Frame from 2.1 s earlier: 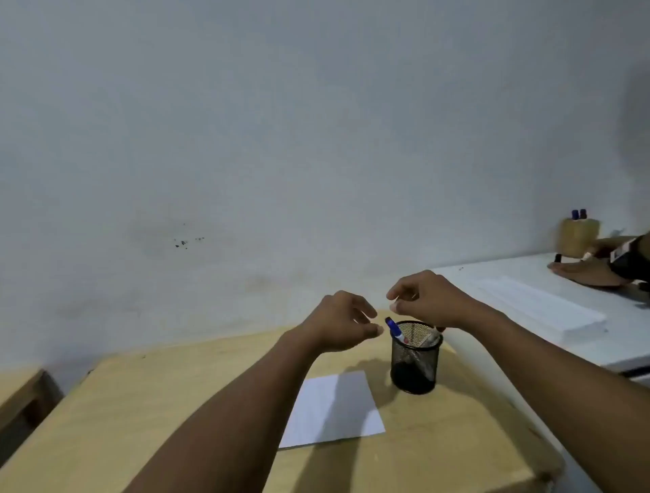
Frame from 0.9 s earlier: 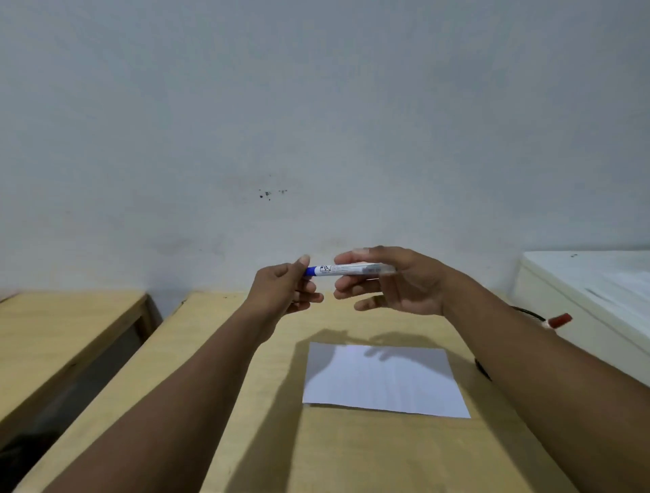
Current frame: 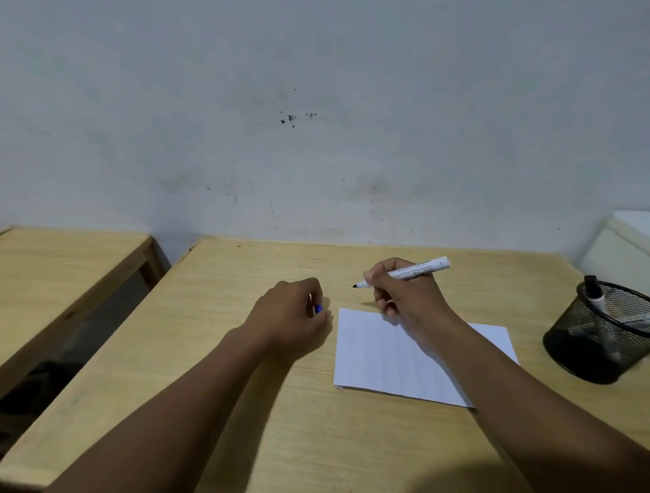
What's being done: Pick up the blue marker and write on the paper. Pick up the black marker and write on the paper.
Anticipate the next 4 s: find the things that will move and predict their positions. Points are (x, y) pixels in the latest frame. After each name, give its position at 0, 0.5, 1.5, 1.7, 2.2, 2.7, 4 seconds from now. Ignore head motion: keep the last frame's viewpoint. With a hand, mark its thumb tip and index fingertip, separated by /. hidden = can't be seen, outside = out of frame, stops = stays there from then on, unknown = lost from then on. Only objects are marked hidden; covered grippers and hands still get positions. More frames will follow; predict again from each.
blue marker: (403, 273) (391, 287) (431, 255) (478, 242) (549, 248) (579, 236) (637, 323)
black marker: (601, 310) (601, 310) (601, 310) (601, 310) hidden hidden (525, 239)
blue marker cap: (318, 308) (319, 310) (369, 263) (382, 251) (500, 252) hidden outside
black marker cap: (592, 287) (592, 287) (592, 287) (592, 287) hidden hidden (502, 203)
left hand: (326, 310)/(315, 311) (353, 331)/(328, 299) (334, 285)/(330, 288) (378, 258)/(371, 256) (476, 263)/(466, 258) (504, 229)/(490, 229) (501, 191)/(497, 192)
right hand: (366, 278)/(374, 280) (356, 292)/(358, 298) (395, 252)/(396, 256) (450, 242)/(439, 244) (507, 244)/(500, 254) (591, 221)/(587, 257) (532, 192)/(524, 214)

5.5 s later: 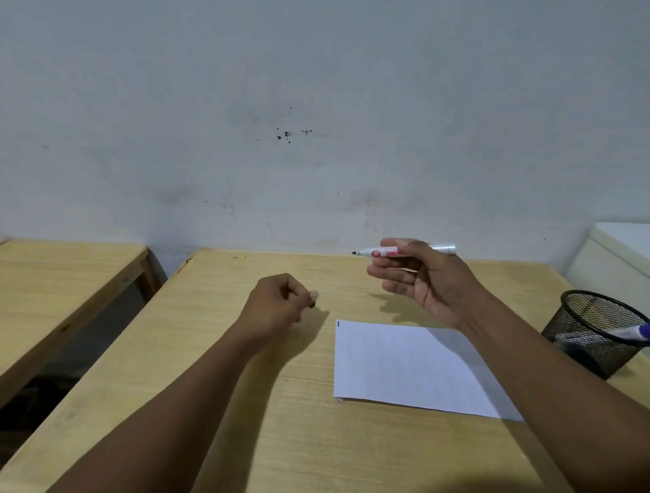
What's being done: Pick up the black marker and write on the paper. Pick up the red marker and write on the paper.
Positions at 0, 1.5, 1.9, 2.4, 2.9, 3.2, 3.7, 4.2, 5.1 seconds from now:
black marker: (404, 251) (394, 294) (460, 251) (545, 239) (579, 217) (580, 272) hidden hidden (580, 309)
red marker: (625, 330) (625, 330) (625, 330) (625, 330) (625, 330) (625, 330) (625, 330) (625, 330) (602, 277)
black marker cap: (312, 304) (318, 322) (367, 262) (479, 241) (515, 221) (547, 245) hidden hidden (577, 300)
red marker cap: outside outside outside outside outside outside outside outside (625, 231)
left hand: (314, 295)/(304, 306) (337, 330)/(326, 321) (363, 260)/(363, 262) (474, 239)/(475, 246) (507, 222)/(506, 229) (544, 239)/(534, 241) (613, 300)/(609, 284) outside/(635, 318) (630, 233)/(608, 233)
right hand: (393, 246)/(382, 245) (366, 300)/(365, 302) (435, 252)/(427, 255) (516, 235)/(508, 243) (585, 195)/(571, 227) (646, 234)/(640, 253) (647, 250)/(646, 265) outside (629, 213)/(614, 228)

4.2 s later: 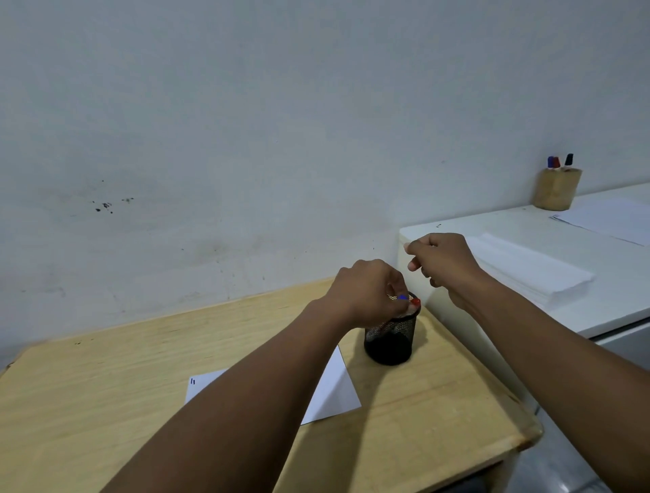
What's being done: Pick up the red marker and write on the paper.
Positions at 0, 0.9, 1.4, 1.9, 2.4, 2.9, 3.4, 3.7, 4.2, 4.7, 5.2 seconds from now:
red marker: (411, 305) (369, 277) (207, 271) (191, 313) (219, 334) (221, 349) (220, 350) (235, 323) (275, 257) (326, 242) (324, 243)
red marker cap: (415, 302) (355, 244) (160, 271) (133, 342) (155, 392) (157, 392) (156, 394) (152, 384) (211, 278) (283, 254) (287, 242)
left hand: (412, 305)/(400, 300) (365, 244)/(358, 246) (169, 253)/(178, 274) (139, 320)/(143, 349) (178, 390)/(156, 400) (199, 395)/(170, 387) (200, 395)/(169, 389) (176, 384)/(167, 390) (221, 274)/(227, 279) (290, 250)/(293, 258) (294, 236)/(291, 245)
right hand: (409, 246)/(410, 256) (376, 226)/(374, 238) (223, 265)/(219, 264) (192, 309)/(188, 312) (206, 343)/(208, 350) (205, 362)/(212, 366) (203, 370)/(212, 372) (217, 328)/(221, 332) (274, 256)/(266, 265) (313, 242)/(307, 251) (368, 217)/(380, 233)

